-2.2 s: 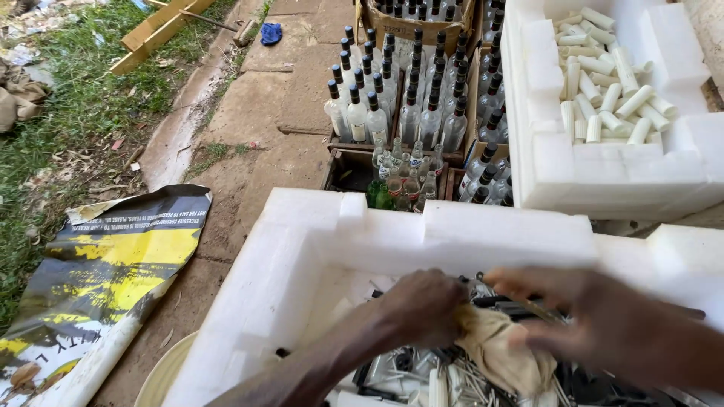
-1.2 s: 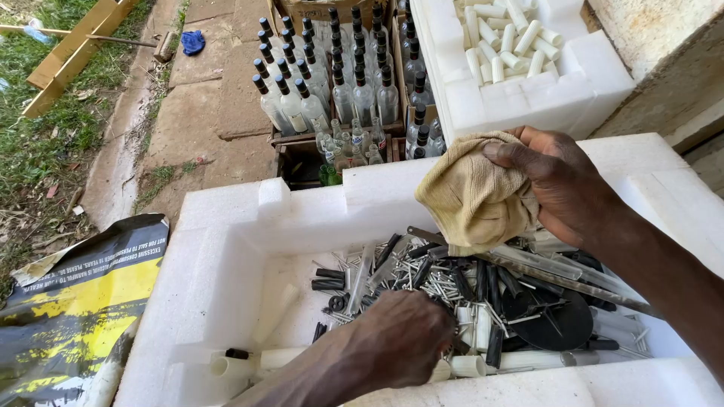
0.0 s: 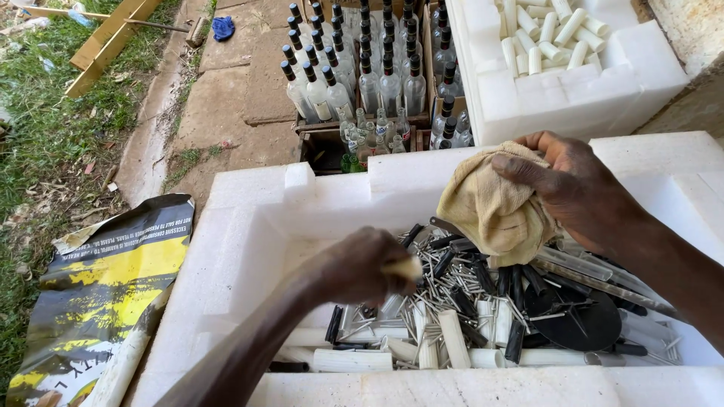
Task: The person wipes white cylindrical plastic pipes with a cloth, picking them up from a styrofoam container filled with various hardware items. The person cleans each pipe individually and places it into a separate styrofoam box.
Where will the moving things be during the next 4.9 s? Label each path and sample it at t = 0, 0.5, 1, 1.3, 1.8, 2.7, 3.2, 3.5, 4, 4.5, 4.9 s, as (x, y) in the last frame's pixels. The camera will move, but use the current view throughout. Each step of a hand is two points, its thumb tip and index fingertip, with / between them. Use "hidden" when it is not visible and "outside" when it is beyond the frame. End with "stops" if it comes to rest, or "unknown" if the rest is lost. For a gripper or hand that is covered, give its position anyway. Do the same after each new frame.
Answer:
beige cloth: (498, 203) (443, 231) (445, 249) (464, 237) (462, 241) (522, 224) (544, 236) (525, 227) (476, 225) (471, 215) (485, 218)
short white plastic pipe: (402, 269) (417, 258) (434, 246) (445, 238) (473, 243) (532, 255) (522, 228) (516, 214) (504, 209) (492, 203) (483, 199)
left hand: (408, 288)/(403, 288) (450, 269)/(454, 242) (431, 239)/(422, 213) (467, 262)/(434, 234) (463, 253)/(437, 231) (537, 289)/(523, 236) (545, 262)/(522, 219) (528, 249)/(506, 201) (482, 253)/(467, 213) (482, 226)/(460, 197) (496, 226)/(474, 180)
right hand: (498, 162)/(494, 155) (432, 222)/(428, 192) (427, 235)/(420, 216) (442, 201)/(428, 196) (431, 208)/(429, 208) (517, 186)/(479, 203) (522, 225)/(506, 189) (517, 183)/(500, 205) (450, 218)/(449, 188) (458, 200)/(441, 190) (486, 173)/(470, 176)

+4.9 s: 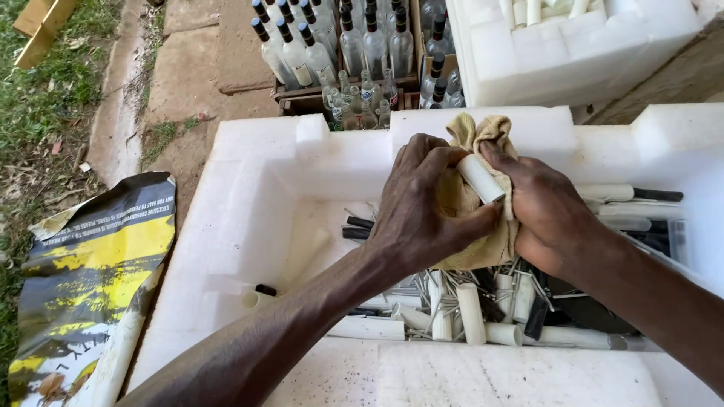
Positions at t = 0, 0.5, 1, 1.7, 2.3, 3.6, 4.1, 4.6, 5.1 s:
beige cloth: (481, 198) (475, 194) (467, 193) (473, 198) (471, 201) (476, 200) (476, 196) (487, 203) (474, 199)
left hand: (494, 209)/(469, 157) (479, 218)/(462, 177) (465, 206)/(455, 181) (475, 225)/(466, 199) (474, 219)/(463, 189) (476, 228)/(462, 198) (484, 213)/(466, 168) (501, 217)/(477, 162) (479, 236)/(460, 193)
right hand: (483, 147)/(464, 151) (454, 173)/(447, 175) (447, 186)/(431, 170) (451, 192)/(433, 174) (452, 186)/(432, 183) (459, 198)/(437, 180) (464, 184)/(444, 170) (483, 149)/(455, 154) (453, 181)/(440, 175)

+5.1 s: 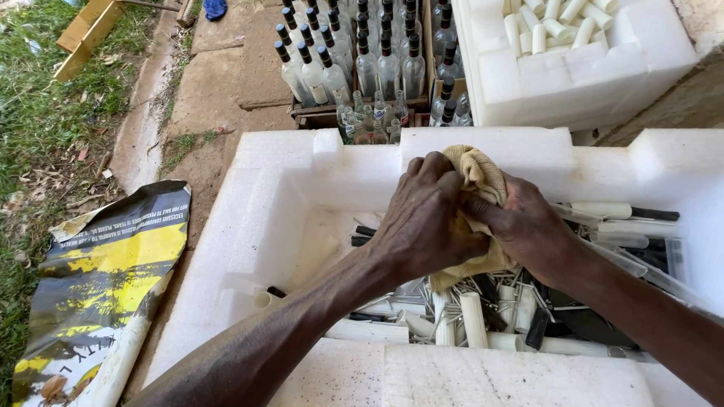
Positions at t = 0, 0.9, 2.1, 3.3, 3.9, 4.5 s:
beige cloth: (475, 209) (453, 269) (456, 234) (471, 225) (491, 225) (492, 236)
short white plastic pipe: (478, 190) (463, 183) hidden hidden hidden hidden
short white plastic pipe: (474, 320) (474, 320) (474, 320) (436, 193) (456, 195) (461, 195)
left hand: (480, 244)/(463, 204) (457, 181)/(460, 189) (447, 224)/(451, 206) (457, 214)/(454, 213) (461, 190)/(456, 175) (479, 248)/(472, 199)
right hand: (456, 191)/(444, 187) (471, 206)/(461, 163) (474, 254)/(458, 164) (487, 223)/(466, 193) (493, 176)/(470, 172) (472, 207)/(448, 194)

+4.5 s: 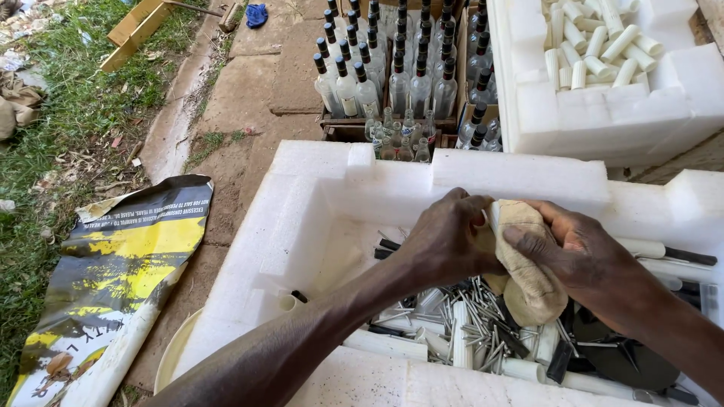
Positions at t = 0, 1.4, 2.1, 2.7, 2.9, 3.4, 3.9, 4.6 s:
beige cloth: (526, 260) (526, 284) (528, 287) (533, 293) (521, 286) (529, 294) (531, 278) (532, 284)
short white plastic pipe: (493, 217) hidden (508, 221) (530, 248) (529, 247) (526, 246) (533, 232) (542, 232)
left hand: (508, 271)/(504, 222) (533, 283)/(518, 237) (531, 272)/(511, 213) (545, 284)/(523, 222) (517, 275)/(506, 221) (539, 280)/(521, 219) (547, 273)/(530, 210) (551, 275)/(537, 197)
right hand: (506, 230)/(481, 215) (505, 229)/(486, 223) (516, 211)/(486, 220) (528, 203)/(501, 217) (502, 225)/(485, 212) (526, 206)/(498, 221) (540, 198)/(510, 194) (545, 192)/(508, 201)

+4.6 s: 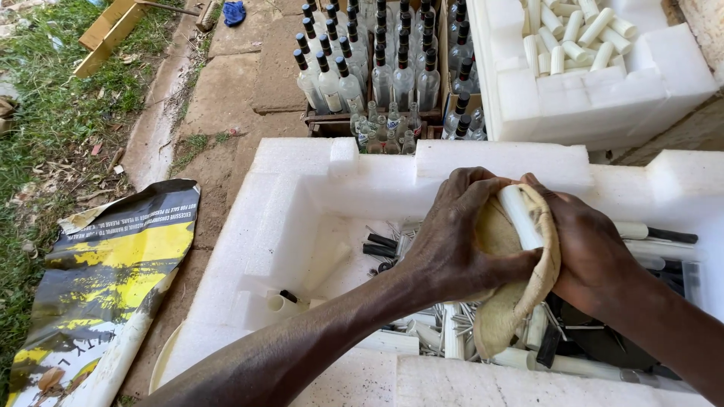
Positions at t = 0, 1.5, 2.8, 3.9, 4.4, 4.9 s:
beige cloth: (515, 271) (502, 267) (522, 280) (494, 302) (500, 299) (499, 298)
short white plastic pipe: (521, 218) (492, 213) (522, 239) (489, 206) (605, 113) hidden
left hand: (533, 261)/(516, 184) (500, 252)/(491, 188) (526, 284)/(525, 197) (511, 243)/(487, 179) (488, 285)/(473, 253) (482, 286)/(459, 275)
right hand: (525, 179)/(490, 189) (502, 194)/(473, 194) (514, 179)/(497, 198) (497, 224)/(478, 199) (622, 107)/(601, 121) outside

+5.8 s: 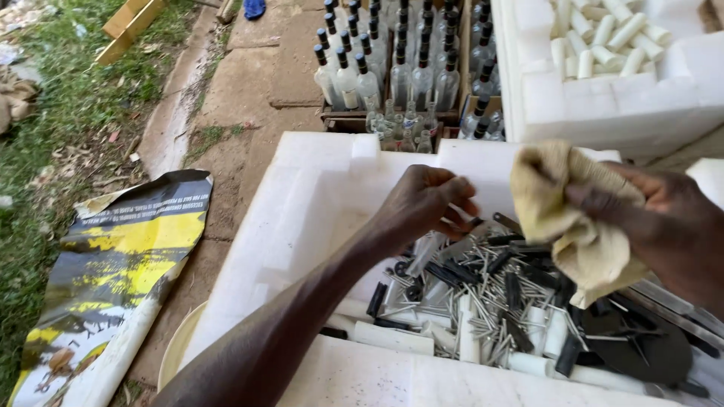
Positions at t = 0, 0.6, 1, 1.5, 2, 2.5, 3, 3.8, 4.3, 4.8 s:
beige cloth: (571, 217) (594, 214) (585, 222) (560, 217) (533, 201) (533, 235) (542, 242) (548, 245) (545, 246) (562, 249)
short white plastic pipe: (355, 310) (355, 310) (388, 325) (450, 239) (505, 229) hidden hidden (510, 201) (509, 197) (553, 219)
left hand: (470, 185)/(477, 201) (376, 276)/(368, 261) (367, 321)/(371, 305) (452, 251)/(453, 239) (512, 217)/(506, 199) (557, 274)/(526, 214) (564, 269)/(514, 211) (540, 250)/(518, 212) (532, 258)/(519, 195) (572, 261)/(540, 180)
right hand: (570, 198)/(558, 201) (610, 176)/(574, 204) (588, 183)/(577, 219) (565, 197)/(554, 197) (539, 214)/(548, 205) (520, 217)/(517, 193) (523, 211)/(509, 200) (539, 208)/(499, 210) (539, 217)/(506, 220) (562, 187)/(522, 195)

